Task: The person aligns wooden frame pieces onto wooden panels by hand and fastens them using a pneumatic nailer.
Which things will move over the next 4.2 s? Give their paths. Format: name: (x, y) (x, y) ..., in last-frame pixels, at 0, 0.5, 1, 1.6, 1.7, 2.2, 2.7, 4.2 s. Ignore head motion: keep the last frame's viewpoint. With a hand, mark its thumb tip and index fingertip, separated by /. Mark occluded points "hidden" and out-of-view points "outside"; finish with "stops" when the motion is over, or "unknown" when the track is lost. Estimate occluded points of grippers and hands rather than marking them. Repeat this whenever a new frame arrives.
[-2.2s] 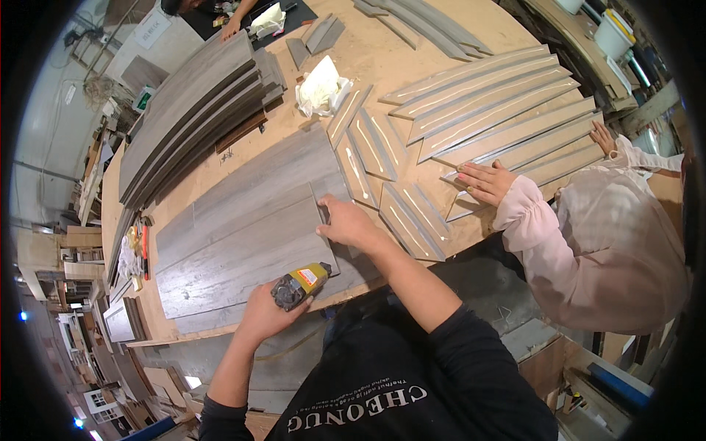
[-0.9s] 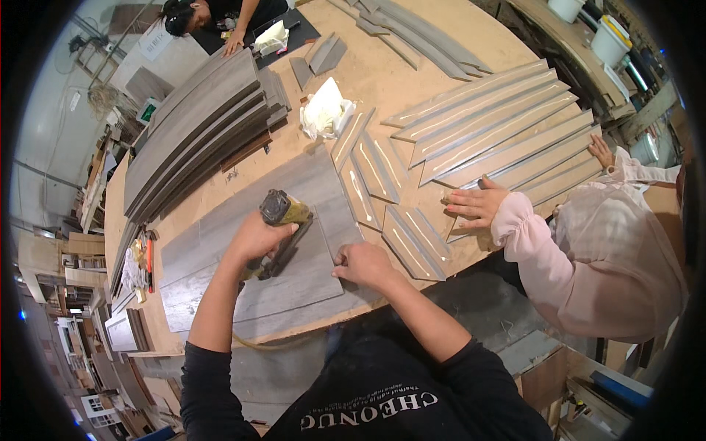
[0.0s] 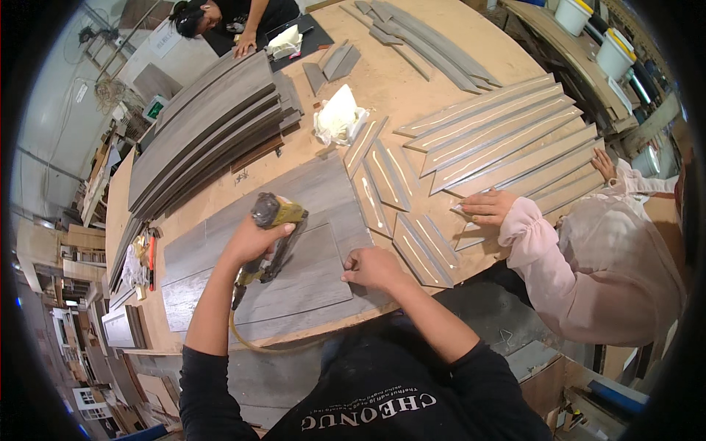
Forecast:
yellow pneumatic nailer: (274, 228) (217, 260) (215, 254) (182, 272) (183, 271) (182, 267) (162, 281) (152, 319)
grey framed wooden panel: (259, 280) (274, 286) (274, 286) (274, 286) (274, 286) (274, 286) (274, 286) (252, 276)
left hand: (293, 230)/(286, 226) (229, 266)/(226, 256) (225, 260)/(223, 257) (191, 276)/(191, 268) (190, 277)/(189, 269) (190, 273)/(188, 268) (170, 281)/(170, 279) (155, 295)/(158, 289)
right hand: (346, 279)/(354, 269) (277, 244)/(280, 231) (276, 242)/(279, 231) (282, 232)/(284, 211) (284, 232)/(286, 211) (287, 231)/(287, 210) (288, 229)/(288, 211) (344, 193)/(369, 178)

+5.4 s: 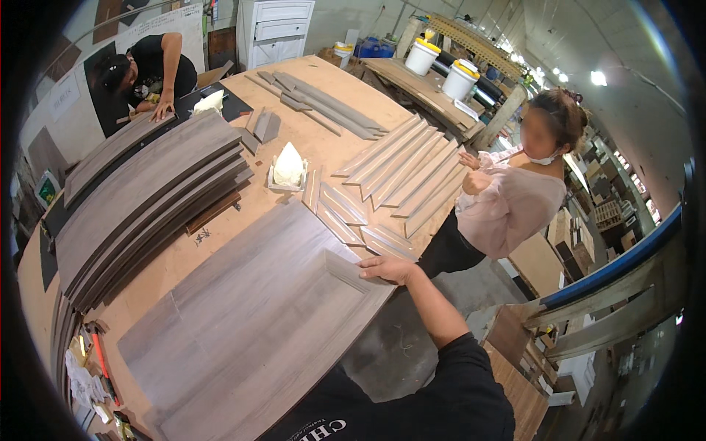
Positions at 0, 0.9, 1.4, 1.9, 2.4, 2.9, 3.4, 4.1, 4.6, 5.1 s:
grey framed wooden panel: (278, 355) (251, 352) (239, 404) hidden hidden hidden hidden hidden hidden hidden
plain grey wooden panel: (141, 182) (141, 182) (141, 182) (141, 182) (141, 182) (141, 182) (141, 182) (137, 199) (199, 274) (244, 315)
left hand: (117, 432)/(113, 423) (130, 440)/(127, 424) outside unknown
right hand: (358, 273)/(351, 269) (366, 239)/(343, 245) (350, 286)/(354, 263) (203, 407)/(193, 388) outside/(135, 438) outside/(121, 428) (172, 393)/(163, 375) (285, 329)/(282, 318) (329, 281)/(338, 264) (337, 288)/(347, 267)

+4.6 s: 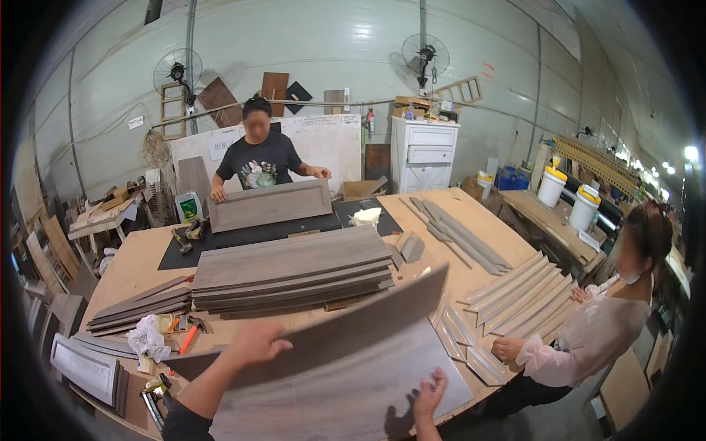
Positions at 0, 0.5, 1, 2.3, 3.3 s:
plain grey wooden panel: (320, 336) (333, 386) (346, 382) stops
left hand: (291, 347)/(278, 337) (285, 398)/(277, 383) (238, 361)/(239, 356) (201, 308)/(190, 289) (337, 395)/(318, 376)
right hand: (423, 382)/(436, 372) (426, 391)/(442, 377) (426, 393)/(439, 381) (427, 393)/(441, 381) (477, 389)/(497, 384)

